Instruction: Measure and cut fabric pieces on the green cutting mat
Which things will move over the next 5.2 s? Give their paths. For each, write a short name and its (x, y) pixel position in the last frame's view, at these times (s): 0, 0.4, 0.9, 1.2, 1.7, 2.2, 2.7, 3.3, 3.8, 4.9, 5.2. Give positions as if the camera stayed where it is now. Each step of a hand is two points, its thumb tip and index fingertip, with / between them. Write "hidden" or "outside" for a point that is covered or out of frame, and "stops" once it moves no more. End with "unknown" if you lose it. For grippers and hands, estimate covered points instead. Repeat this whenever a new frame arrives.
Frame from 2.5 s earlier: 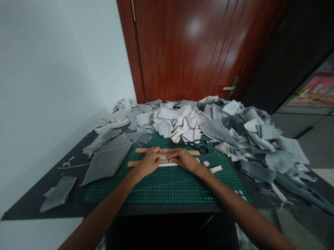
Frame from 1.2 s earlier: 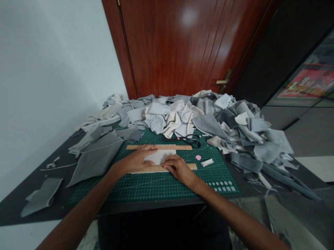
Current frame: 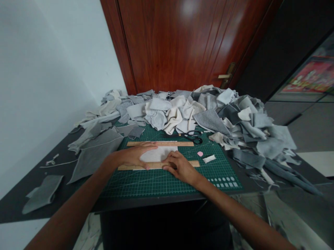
left hand: (149, 169)/(158, 148) (149, 167)/(158, 146) (150, 169)/(156, 143) (153, 161)/(156, 144) (145, 198)/(153, 180) (149, 164)/(151, 153) (153, 160)/(155, 150) (155, 153)/(157, 143) (153, 152)/(157, 143) (153, 153)/(159, 146) (154, 153)/(159, 146)
right hand: (163, 168)/(163, 166) (165, 164)/(163, 166) (154, 167)/(153, 148) (155, 165)/(154, 148) (154, 165)/(154, 148) (155, 164)/(157, 137) (155, 164)/(156, 138) (155, 164)/(156, 137) (162, 153)/(158, 141) (163, 146)/(160, 144) (164, 147)/(160, 146)

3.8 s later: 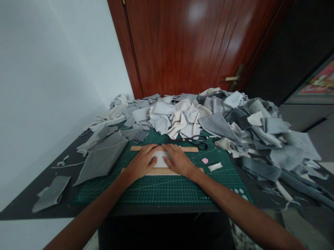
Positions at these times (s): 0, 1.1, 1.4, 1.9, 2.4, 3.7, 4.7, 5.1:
wooden ruler: (164, 149) (164, 149) (164, 151) (164, 156) (165, 156) (166, 159) stops
right hand: (165, 158)/(161, 145) (167, 151)/(163, 149) (168, 152)/(163, 150) (169, 157)/(165, 154) (169, 158)/(164, 154) (171, 162)/(165, 157) (172, 163)/(165, 157) (200, 152)/(195, 151)

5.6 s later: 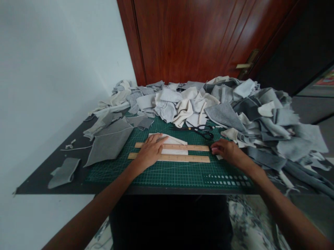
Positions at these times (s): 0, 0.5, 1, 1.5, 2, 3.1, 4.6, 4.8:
pink tailor's chalk: (214, 149) (181, 138) (166, 141) (166, 141) (168, 140) (192, 142) (188, 143) (195, 143)
right hand: (213, 149)/(212, 151) (180, 140)/(177, 139) (167, 141)/(165, 141) (166, 142)/(166, 144) (168, 142)/(169, 145) (191, 141)/(193, 144) (189, 143)/(189, 148) (193, 142)/(193, 146)

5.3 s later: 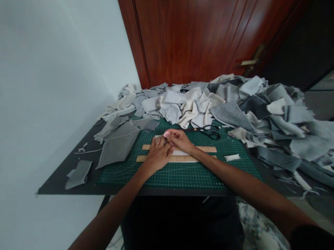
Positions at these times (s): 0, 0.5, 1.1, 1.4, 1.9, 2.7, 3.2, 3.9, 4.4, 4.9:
pink tailor's chalk: (166, 135) (165, 137) (161, 143) (161, 141) (170, 135) (170, 136) (171, 135) (168, 141) (165, 143) (163, 142)
left hand: (172, 148)/(171, 144) (159, 147)/(158, 137) (160, 148)/(157, 138) (161, 148)/(158, 138) (161, 148)/(158, 137) (160, 147)/(159, 137) (160, 147)/(160, 138) (167, 146)/(161, 137) stops
right hand: (164, 136)/(164, 139) (163, 137)/(164, 140) (160, 143)/(159, 146) (161, 140)/(160, 142) (170, 135)/(168, 136) (169, 136)/(167, 137) (170, 136)/(167, 136) (167, 140)/(165, 140) (164, 143)/(163, 144) (165, 143)/(163, 145)

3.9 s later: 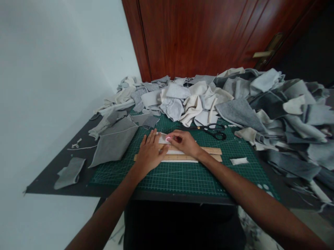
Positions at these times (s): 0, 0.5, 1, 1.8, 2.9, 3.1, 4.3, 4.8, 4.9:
pink tailor's chalk: (168, 140) (165, 142) (162, 140) (169, 140) (159, 141) (159, 141) (165, 143) stops
left hand: (166, 145)/(160, 134) (167, 146)/(161, 135) (167, 146)/(160, 135) (168, 146)/(161, 135) (169, 148)/(159, 134) (169, 148)/(160, 134) (168, 147)/(160, 134) (165, 146)/(159, 135) (164, 147)/(163, 142)
right hand: (167, 139)/(165, 139) (164, 142)/(163, 142) (164, 142)/(162, 144) (168, 141)/(167, 143) (158, 142)/(158, 145) (158, 142)/(157, 145) (165, 143)/(165, 144) stops

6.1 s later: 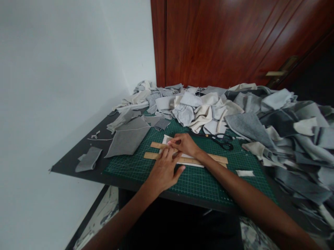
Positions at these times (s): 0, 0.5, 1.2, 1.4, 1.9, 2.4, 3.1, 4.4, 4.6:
pink tailor's chalk: (170, 144) (164, 142) (178, 146) (170, 143) (166, 143) (212, 139) stops
left hand: (184, 167)/(183, 153) (184, 167)/(182, 153) (184, 167)/(183, 151) (184, 167)/(182, 153) (183, 166)/(182, 153) (183, 166)/(183, 150) (182, 162)/(183, 150) stops
right hand: (168, 143)/(168, 146) (163, 142)/(164, 145) (177, 145)/(175, 147) (170, 144)/(169, 146) (166, 143)/(166, 146) (212, 136)/(213, 132) (205, 166)/(201, 163) stops

